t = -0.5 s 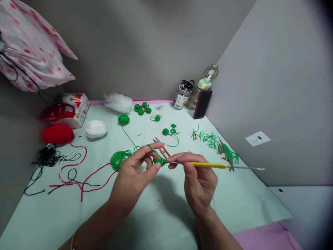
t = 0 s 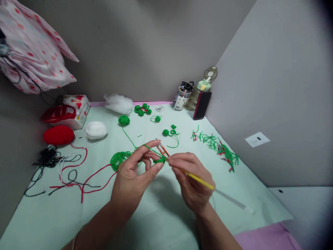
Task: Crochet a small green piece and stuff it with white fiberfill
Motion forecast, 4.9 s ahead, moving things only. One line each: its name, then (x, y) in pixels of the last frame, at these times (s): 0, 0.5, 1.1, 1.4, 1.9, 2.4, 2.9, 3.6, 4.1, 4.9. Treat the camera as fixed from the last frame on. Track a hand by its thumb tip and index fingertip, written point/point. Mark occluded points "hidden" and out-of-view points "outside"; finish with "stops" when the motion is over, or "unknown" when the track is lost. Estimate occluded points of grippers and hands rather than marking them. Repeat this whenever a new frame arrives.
yellow-handled crochet hook: (201, 181) (199, 164) (193, 161) (197, 152) (190, 193) (182, 190) (197, 154) (207, 170) (185, 190) (201, 157)
loose bundle of green yarn: (120, 160) (120, 160) (120, 160) (120, 160) (123, 164) (123, 165) (122, 166) (122, 170) stops
left hand: (164, 161)/(159, 142) (163, 158)/(163, 143) (166, 160)/(165, 144) (166, 160)/(165, 147) (165, 159)/(167, 146) (166, 159)/(164, 143) (168, 163)/(167, 147) (164, 158)/(165, 146) stops
right hand: (171, 168)/(164, 164) (179, 158)/(172, 159) (177, 158)/(170, 160) (186, 152)/(178, 156) (174, 169)/(165, 164) (168, 167)/(161, 162) (181, 153)/(174, 155) (183, 162)/(173, 159) (172, 167)/(163, 162) (183, 157)/(174, 158)

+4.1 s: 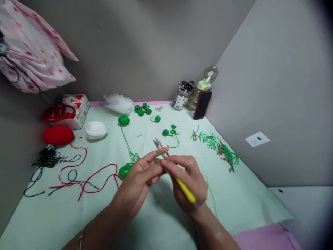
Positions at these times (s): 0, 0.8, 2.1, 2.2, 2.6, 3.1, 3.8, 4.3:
yellow-handled crochet hook: (186, 190) (202, 158) (190, 189) (209, 163) (197, 152) (184, 197) (198, 156) (185, 196)
small green crochet piece: (162, 167) (162, 164) (163, 168) (160, 160) (165, 163) (161, 163) (165, 165) (158, 163)
loose bundle of green yarn: (126, 170) (124, 170) (132, 167) (136, 154) (135, 155) stops
left hand: (166, 158)/(167, 146) (165, 161)/(164, 147) (166, 158)/(167, 147) (163, 157)/(164, 146) (165, 159)/(166, 147) (167, 161)/(163, 144) (168, 161)/(166, 145) (166, 162)/(161, 142)
right hand: (172, 167)/(164, 162) (184, 157)/(175, 158) (173, 167)/(165, 162) (184, 159)/(179, 157) (185, 151)/(177, 154) (168, 171)/(158, 168) (184, 156)/(175, 156) (168, 171)/(159, 165)

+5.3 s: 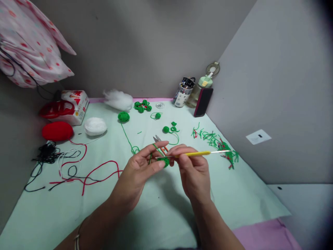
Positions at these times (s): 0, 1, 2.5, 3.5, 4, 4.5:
yellow-handled crochet hook: (195, 154) (209, 175) (202, 152) (205, 154) (199, 149) (196, 160)
right hand: (181, 153)/(174, 154) (182, 164)/(174, 159) (186, 152)/(177, 155) (189, 153)/(180, 157) (188, 150)/(180, 153) (175, 156)/(170, 154)

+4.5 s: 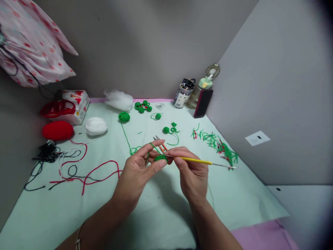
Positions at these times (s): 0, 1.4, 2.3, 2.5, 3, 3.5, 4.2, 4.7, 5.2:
yellow-handled crochet hook: (197, 160) (211, 157) (194, 161) (191, 159) (191, 154) (191, 155) (194, 154) (192, 157) (196, 153)
left hand: (167, 157)/(165, 141) (166, 155)/(166, 142) (170, 159)/(161, 136) (170, 160)/(163, 137) (169, 160)/(163, 138) (168, 159)/(161, 137) (171, 159)/(168, 146) (167, 158)/(158, 135) (169, 157)/(165, 142)
right hand: (175, 156)/(170, 154) (187, 154)/(180, 153) (173, 156)/(170, 154) (171, 156)/(168, 153) (178, 153)/(173, 151) (174, 153)/(170, 154) (176, 151)/(171, 151) (174, 154)/(167, 154) (178, 150)/(172, 148)

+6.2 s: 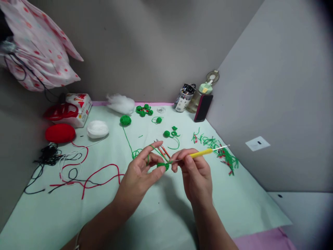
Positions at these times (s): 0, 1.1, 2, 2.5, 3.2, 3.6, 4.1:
yellow-handled crochet hook: (199, 154) (199, 191) (202, 164) (207, 161) (203, 155) (179, 203) (200, 160)
loose bundle of green yarn: (137, 153) (127, 164) (132, 159) (136, 154) stops
left hand: (166, 163)/(162, 143) (163, 160)/(154, 138) (169, 164)/(162, 140) (163, 159)/(165, 145) (167, 161)/(165, 146) (170, 163)/(165, 144) (169, 162)/(168, 146)
right hand: (187, 154)/(179, 160) (172, 172)/(163, 168) (183, 160)/(175, 162) (185, 159)/(179, 159) (190, 155)/(181, 158) (169, 173)/(159, 170) (182, 159)/(175, 159)

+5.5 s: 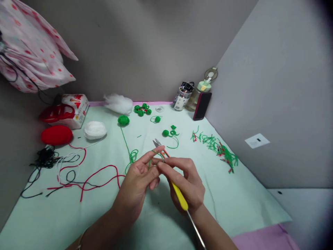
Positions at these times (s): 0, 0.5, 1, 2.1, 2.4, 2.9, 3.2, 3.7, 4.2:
yellow-handled crochet hook: (180, 197) (197, 157) (198, 189) (202, 155) (203, 184) (197, 168) (199, 175) (194, 153) (182, 210)
loose bundle of green yarn: (132, 159) (134, 157) (134, 154) (136, 154) (135, 154) (136, 156) (137, 157) (137, 156) (133, 156)
left hand: (167, 161)/(166, 148) (166, 162)/(168, 149) (162, 162)/(160, 144) (166, 163)/(164, 145) (165, 164)/(160, 144) (169, 165)/(168, 148) (165, 160)/(167, 149) (165, 162)/(168, 150) (164, 159)/(160, 142)
right hand: (167, 171)/(161, 165) (181, 157)/(176, 160) (174, 174)/(164, 173) (186, 156)/(179, 161) (174, 171)/(164, 170) (175, 162)/(168, 162) (176, 164)/(170, 161) (184, 153)/(177, 158) (168, 174)/(158, 171)

